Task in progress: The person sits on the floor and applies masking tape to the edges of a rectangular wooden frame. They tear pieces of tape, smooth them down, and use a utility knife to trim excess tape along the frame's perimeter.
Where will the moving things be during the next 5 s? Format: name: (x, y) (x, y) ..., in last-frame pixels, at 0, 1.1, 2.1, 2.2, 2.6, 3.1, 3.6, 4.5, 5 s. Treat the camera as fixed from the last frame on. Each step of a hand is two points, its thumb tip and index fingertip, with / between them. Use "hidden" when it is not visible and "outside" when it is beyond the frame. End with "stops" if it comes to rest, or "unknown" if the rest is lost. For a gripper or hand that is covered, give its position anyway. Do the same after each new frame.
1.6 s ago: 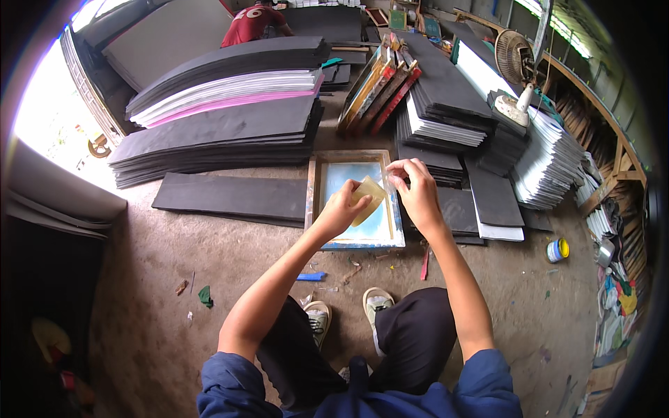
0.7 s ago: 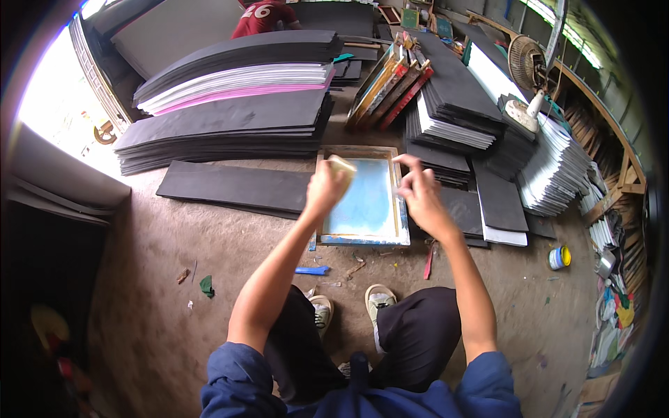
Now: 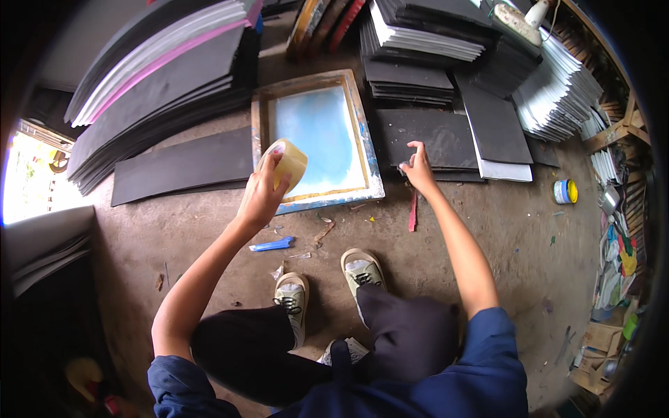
roll of clear yellowish tape: (286, 165) (281, 164) (272, 188) (262, 195) (270, 202) (217, 224) (226, 247) stops
left hand: (288, 175)/(279, 159) (294, 194)/(286, 162) (278, 191)/(261, 185) (274, 189)/(255, 189) (261, 208)/(252, 188) (208, 210)/(204, 212) (225, 233)/(221, 239) stops
right hand: (399, 166)/(407, 144) (306, 131)/(305, 122) (308, 129)/(315, 123) (299, 137)/(305, 130) (349, 102)/(356, 101) (316, 119)/(320, 117) (286, 193)/(304, 178) (277, 205)/(294, 188) (280, 207)/(295, 177)

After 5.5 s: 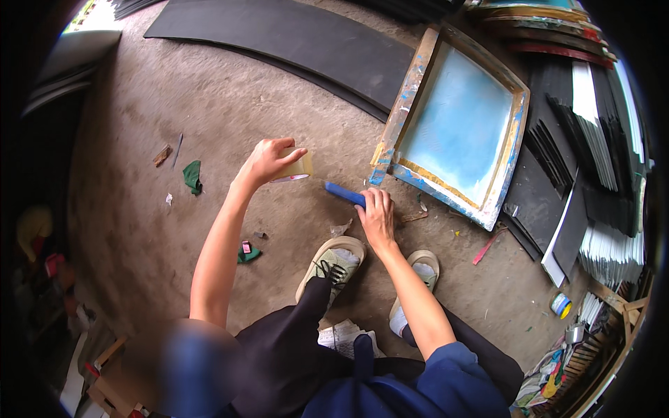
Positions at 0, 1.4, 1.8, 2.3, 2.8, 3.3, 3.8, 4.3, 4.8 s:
blue utility knife: (350, 195) (390, 171) (415, 177) (412, 137) (417, 140) (450, 121) (392, 171) (390, 170) (392, 207)
right hand: (359, 208)/(364, 192) (384, 184)/(393, 184) (398, 185)/(404, 188) (393, 157)/(405, 151) (397, 156)/(410, 151) (441, 123)/(446, 131) (388, 178)/(395, 179) (387, 178)/(394, 179) (389, 205)/(394, 211)

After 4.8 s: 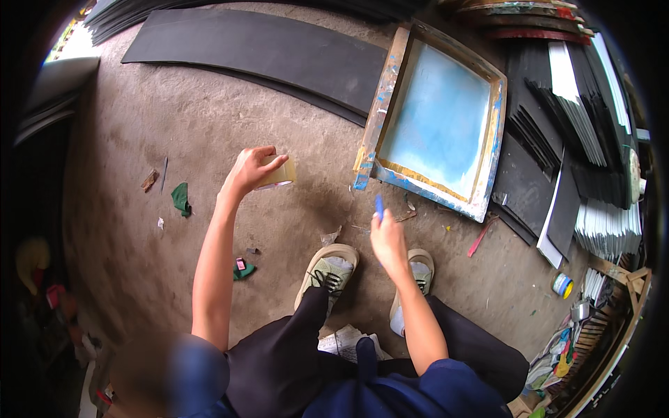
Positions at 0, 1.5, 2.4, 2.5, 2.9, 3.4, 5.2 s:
roll of clear yellowish tape: (275, 172) (263, 175) (296, 198) (329, 216) (432, 254) (451, 216) (427, 292)
blue utility knife: (380, 210) (366, 209) (407, 207) (420, 205) (441, 233) stops
left hand: (287, 157)/(272, 161) (270, 158)/(254, 166) (331, 189)/(299, 175) (373, 208)/(331, 184) (470, 255)/(441, 221) (479, 215)/(453, 193) (488, 300)/(434, 255)
right hand: (377, 209)/(382, 214) (375, 211)/(376, 203) (404, 224)/(415, 213) (417, 222)/(428, 213) (465, 226)/(455, 225) (492, 192)/(501, 188) (441, 194)/(432, 189)

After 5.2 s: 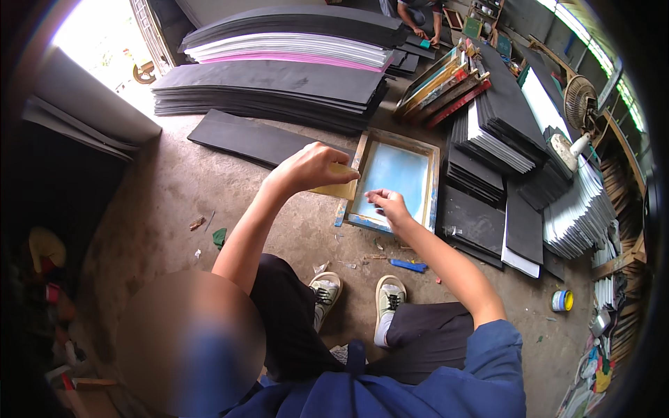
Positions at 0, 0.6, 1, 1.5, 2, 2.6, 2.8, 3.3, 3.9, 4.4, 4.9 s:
roll of clear yellowish tape: (336, 182) (364, 196) (332, 191) (284, 184) (277, 191) (278, 192) (276, 193) (279, 199) (284, 200) (293, 203) (293, 194)
left hand: (357, 177)/(337, 173) (362, 205)/(365, 190) (341, 195)/(322, 187) (301, 180)/(288, 173) (289, 188)/(276, 186) (290, 190)/(277, 185) (289, 192)/(277, 185) (292, 198)/(281, 192) (295, 201)/(286, 193) (298, 207)/(292, 197) (324, 207)/(323, 189)
right hand: (369, 195)/(366, 196) (447, 175)/(445, 177) (465, 181)/(463, 180) (463, 210)/(464, 208) (427, 243)/(441, 239) (428, 247)/(441, 241) (426, 246)/(439, 241) (429, 244)/(447, 244) (340, 231)/(351, 212) (333, 231)/(348, 211) (411, 250)/(412, 246)

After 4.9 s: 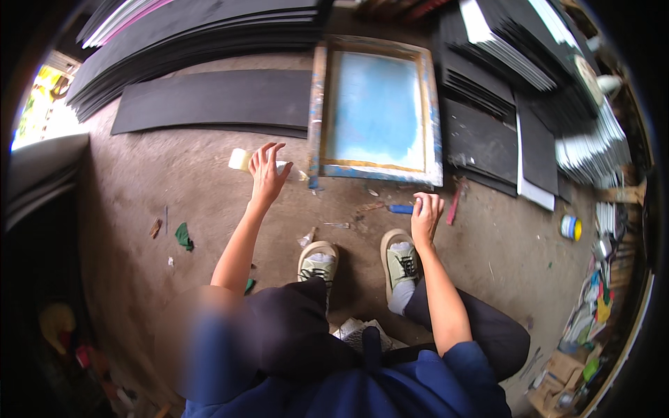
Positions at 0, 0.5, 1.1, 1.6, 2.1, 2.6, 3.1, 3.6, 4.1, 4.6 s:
roll of clear yellowish tape: (244, 160) (244, 160) (244, 160) (244, 160) (244, 160) (244, 160) (253, 175) (226, 171) (235, 141) (267, 177)
blue utility knife: (406, 209) (398, 210) (330, 180) (324, 179) (325, 186) (341, 166) (331, 151) (333, 150) (319, 141) (293, 180)
left hand: (290, 166)/(282, 145) (302, 170)/(297, 158) (317, 165)/(306, 154) (320, 166)/(307, 151) (320, 165)/(300, 148) (302, 160)/(290, 148) (261, 166)/(249, 163) (214, 155)/(217, 168) (233, 158)/(228, 152) (280, 195)/(274, 186)
right hand: (415, 201)/(415, 196) (403, 213)/(402, 206) (325, 183)/(333, 180) (320, 182)/(331, 181) (320, 199)/(326, 198) (330, 171)/(343, 170) (315, 161)/(330, 151) (315, 159)/(334, 146) (311, 146)/(317, 145) (292, 197)/(299, 180)

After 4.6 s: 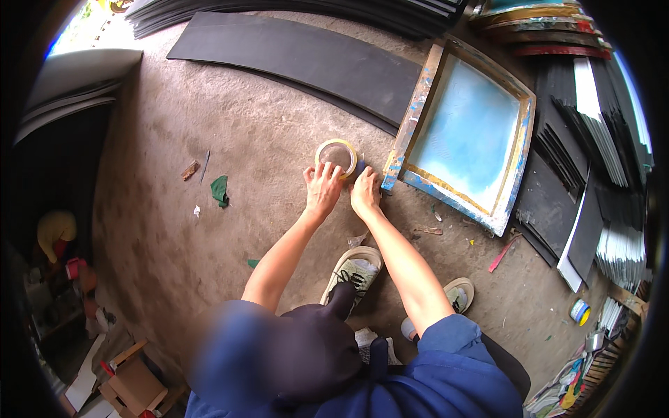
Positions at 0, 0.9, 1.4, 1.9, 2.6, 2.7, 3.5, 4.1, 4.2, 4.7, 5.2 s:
blue utility knife: (362, 170) (373, 196) stops
strip of clear tape: hidden hidden (445, 193) (443, 198) (455, 201) (455, 202) (461, 203) (453, 201) (452, 200) (455, 199) (450, 200)
left hand: (343, 181)/(340, 170) (379, 175)/(387, 155) (401, 142)/(408, 134) (430, 179)/(439, 143) (418, 170)/(420, 162) (413, 172)/(412, 166) (415, 176)/(412, 167) (405, 174)/(400, 170) (405, 174)/(401, 170) (404, 172)/(400, 168) (399, 169)/(398, 167)
right hand: (353, 186)/(367, 172) (514, 209)/(516, 205) (502, 212)/(498, 209) (463, 201)/(479, 184) (502, 213)/(500, 207) (502, 217)/(500, 213) (507, 228)/(509, 225) (501, 218)/(503, 218) (501, 218)/(502, 217) (505, 217)/(507, 216) (498, 213)/(496, 211)

